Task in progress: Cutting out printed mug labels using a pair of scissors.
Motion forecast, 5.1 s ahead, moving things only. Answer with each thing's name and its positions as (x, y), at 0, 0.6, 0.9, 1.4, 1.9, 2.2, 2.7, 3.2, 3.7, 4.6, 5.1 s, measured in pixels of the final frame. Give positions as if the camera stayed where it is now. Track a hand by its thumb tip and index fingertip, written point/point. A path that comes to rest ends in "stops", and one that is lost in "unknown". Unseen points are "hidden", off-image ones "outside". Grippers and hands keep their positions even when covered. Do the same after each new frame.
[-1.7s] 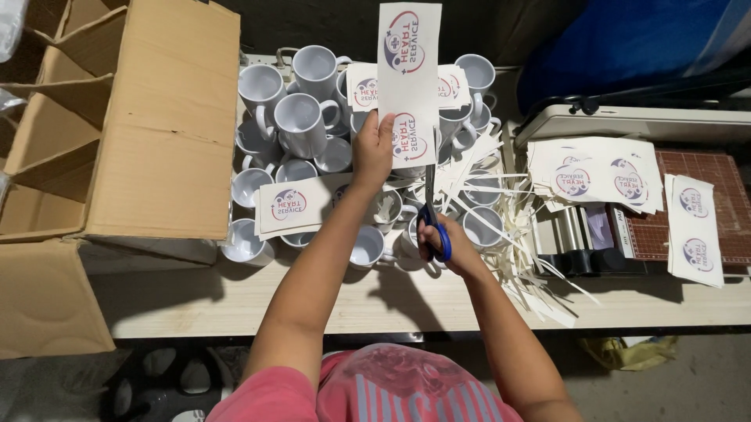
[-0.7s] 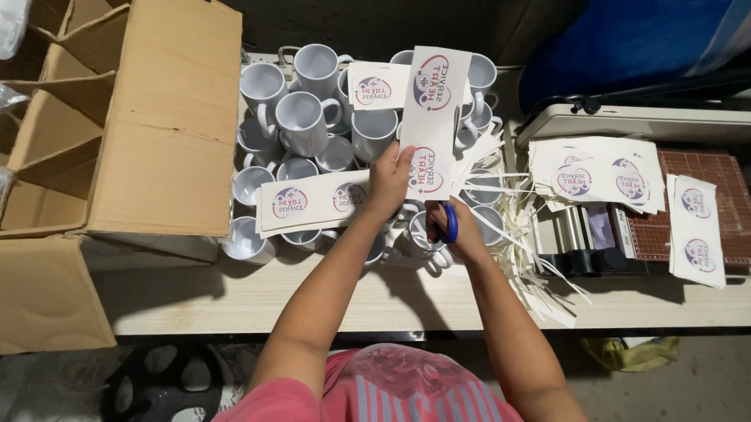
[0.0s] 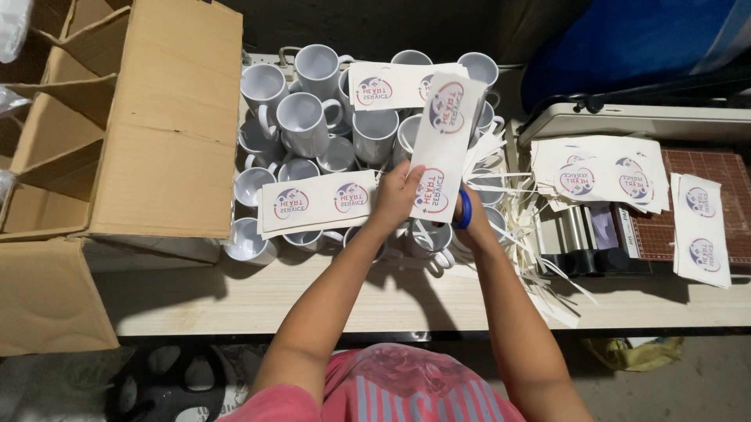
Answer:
blue-handled scissors: (462, 197) (463, 177) (478, 185) (480, 192) (366, 176) (349, 188) (355, 189) (372, 182) (417, 179) (440, 204) (435, 198)
printed paper mug label: (442, 148) (427, 144) (413, 86) stops
printed paper mug label: (319, 200) (319, 200) (319, 200) (319, 200) (319, 200) (319, 200) (319, 200) (326, 175) (336, 140) (364, 117) (371, 124)
left hand: (421, 167)/(426, 171) (419, 167)/(425, 171) (415, 102)/(428, 100) (495, 147)/(525, 148) (429, 194)/(457, 185) (423, 207)/(451, 195) (439, 245)/(462, 225) (333, 197)/(330, 197) (346, 161)/(346, 149) (377, 137)/(379, 131) (384, 143)/(386, 138)
right hand: (445, 188)/(435, 184) (447, 182)/(440, 190) (463, 191)/(460, 207) (467, 200)/(464, 216) (381, 195)/(385, 185) (353, 218)/(367, 186) (376, 205)/(374, 190) (373, 199)/(376, 184) (394, 186)/(402, 171) (439, 232)/(425, 217) (427, 216)/(426, 221)

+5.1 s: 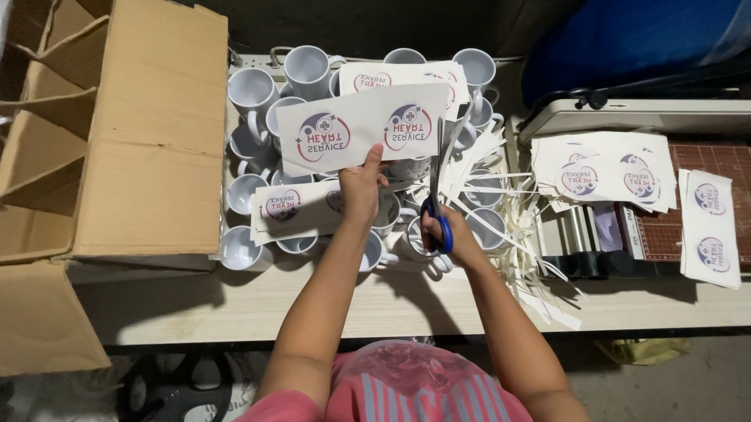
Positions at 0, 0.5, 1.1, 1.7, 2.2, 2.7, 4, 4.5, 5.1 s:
blue-handled scissors: (433, 202) (450, 197) (451, 217) (464, 187) (441, 228) (425, 229) (433, 212) (440, 208) (450, 202)
printed paper mug label: (364, 130) (385, 146) (394, 169) (423, 172) (385, 99) (390, 99) (412, 117) (419, 122) (430, 136)
left hand: (378, 147)/(381, 141) (396, 165)/(404, 178) (404, 185)/(406, 186) (407, 189)/(403, 192) (365, 142)/(367, 150) (369, 142)/(367, 157) (388, 154)/(392, 156) (394, 155)/(400, 155) (405, 166)/(412, 166)
right hand: (425, 220)/(424, 224) (447, 213)/(435, 212) (445, 221)/(439, 230) (442, 205)/(441, 197) (448, 260)/(427, 244) (427, 254)/(415, 250) (416, 210)/(417, 221) (425, 194)/(418, 193) (434, 185)/(427, 182)

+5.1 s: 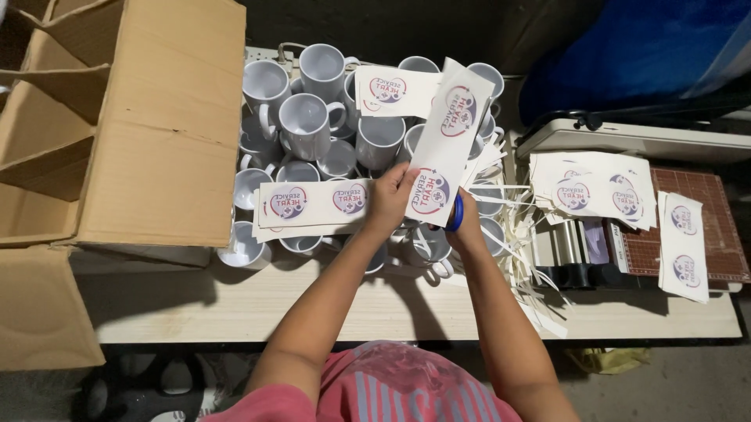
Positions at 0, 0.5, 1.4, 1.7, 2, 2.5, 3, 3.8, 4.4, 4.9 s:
blue-handled scissors: (455, 209) (454, 209) (502, 161) (486, 157) (440, 209) (440, 202) (437, 202) (447, 213) (482, 182) (469, 176)
printed paper mug label: (447, 143) (442, 165) (409, 159) (405, 142) (374, 122) (381, 124) (382, 124) (400, 155) (429, 187) (424, 130)
left hand: (417, 171)/(423, 171) (415, 184)/(414, 177) (407, 203)/(413, 214) (409, 157)/(415, 165) (391, 139)/(403, 143) (399, 142)/(409, 151) (400, 142)/(410, 150) (417, 173)/(424, 185) (418, 214)/(414, 219) (402, 147)/(399, 149)
right hand: (441, 191)/(433, 187) (441, 193)/(433, 189) (468, 171)/(470, 168) (454, 172)/(457, 172) (435, 232)/(423, 221) (439, 222)/(425, 217) (425, 215)/(424, 221) (439, 218)/(432, 227) (479, 194)/(455, 197) (444, 188)/(450, 185)

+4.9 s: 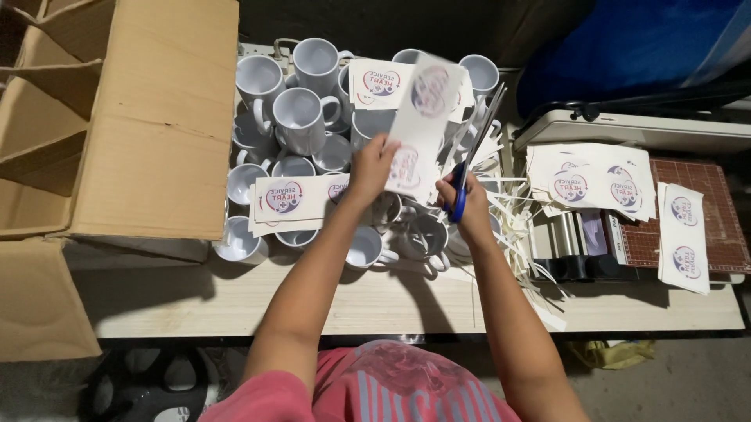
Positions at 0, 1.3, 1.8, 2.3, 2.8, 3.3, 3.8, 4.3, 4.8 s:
blue-handled scissors: (464, 171) (450, 195) (448, 184) (446, 180) (444, 185) (456, 189) (460, 187) (458, 182) (470, 194)
printed paper mug label: (419, 125) (414, 46) (424, 58) (427, 72) (430, 87) (443, 106) (443, 124) (437, 146) (394, 91)
left hand: (396, 144)/(394, 145) (394, 70)/(395, 82) (403, 81)/(402, 91) (404, 100)/(403, 112) (409, 115)/(412, 118) (418, 132)/(420, 133) (420, 146)/(420, 144) (418, 165)/(418, 166) (409, 106)/(408, 110)
right hand: (438, 183)/(445, 181) (446, 212)/(433, 211) (448, 201)/(434, 210) (434, 189)/(434, 203) (429, 182)/(429, 194) (437, 176)/(435, 183) (441, 172)/(432, 173) (441, 172)/(432, 167) (451, 199)/(455, 209)

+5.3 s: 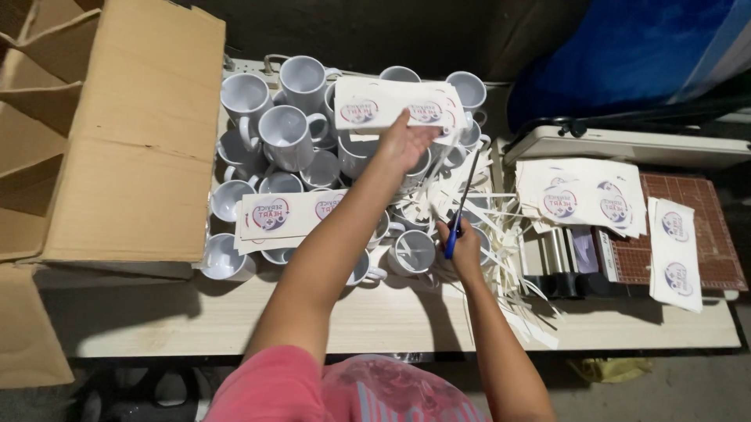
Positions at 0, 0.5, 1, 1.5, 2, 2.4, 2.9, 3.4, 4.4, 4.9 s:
blue-handled scissors: (458, 218) (406, 207) (286, 218) (319, 198) (368, 199) (376, 201) (389, 208) (477, 176) (488, 199) (465, 169)
printed paper mug label: (297, 213) (297, 213) (297, 213) (297, 213) (297, 213) (297, 213) (321, 204) (395, 160) (411, 154) (422, 190)
left hand: (406, 110)/(422, 116) (335, 190)/(333, 184) (339, 209)/(337, 199) (309, 236)/(308, 194) (308, 241)/(304, 205) (311, 244)/(311, 199) (335, 233)/(317, 198) (391, 175)/(401, 183) (409, 169)/(406, 192) (414, 198)/(412, 211)
right hand: (438, 224)/(445, 231) (387, 214)/(401, 209) (275, 238)/(284, 228) (302, 213)/(314, 206) (351, 207)/(360, 203) (357, 210)/(365, 207) (373, 210)/(379, 209) (451, 171)/(461, 169) (463, 208)/(463, 201) (436, 188)/(444, 184)

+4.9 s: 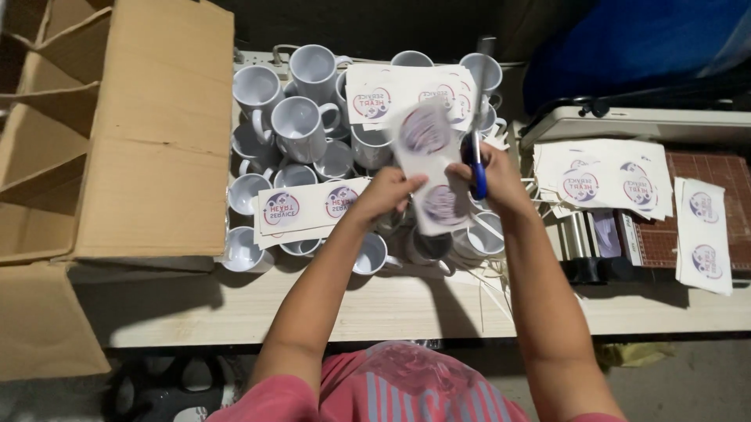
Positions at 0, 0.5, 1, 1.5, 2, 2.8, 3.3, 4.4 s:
blue-handled scissors: (476, 147) (493, 134) (512, 140) (466, 190) (469, 196) (430, 213) (440, 199) (476, 188)
printed paper mug label: (432, 168) (393, 212) (406, 179) (375, 163) (380, 163) (369, 158) (379, 177) (400, 203)
left hand: (425, 178)/(423, 192) (391, 189)/(380, 200) (391, 192)/(397, 190) (387, 164)/(391, 166) (388, 162)/(393, 178) (380, 154)/(391, 181) (396, 161)/(415, 175) (395, 180)/(400, 188)
right hand: (447, 168)/(455, 163) (474, 148)/(467, 143) (471, 150)/(475, 151) (455, 204)/(450, 195) (477, 221)/(462, 213) (432, 239)/(412, 231) (440, 215)/(419, 215) (481, 215)/(465, 207)

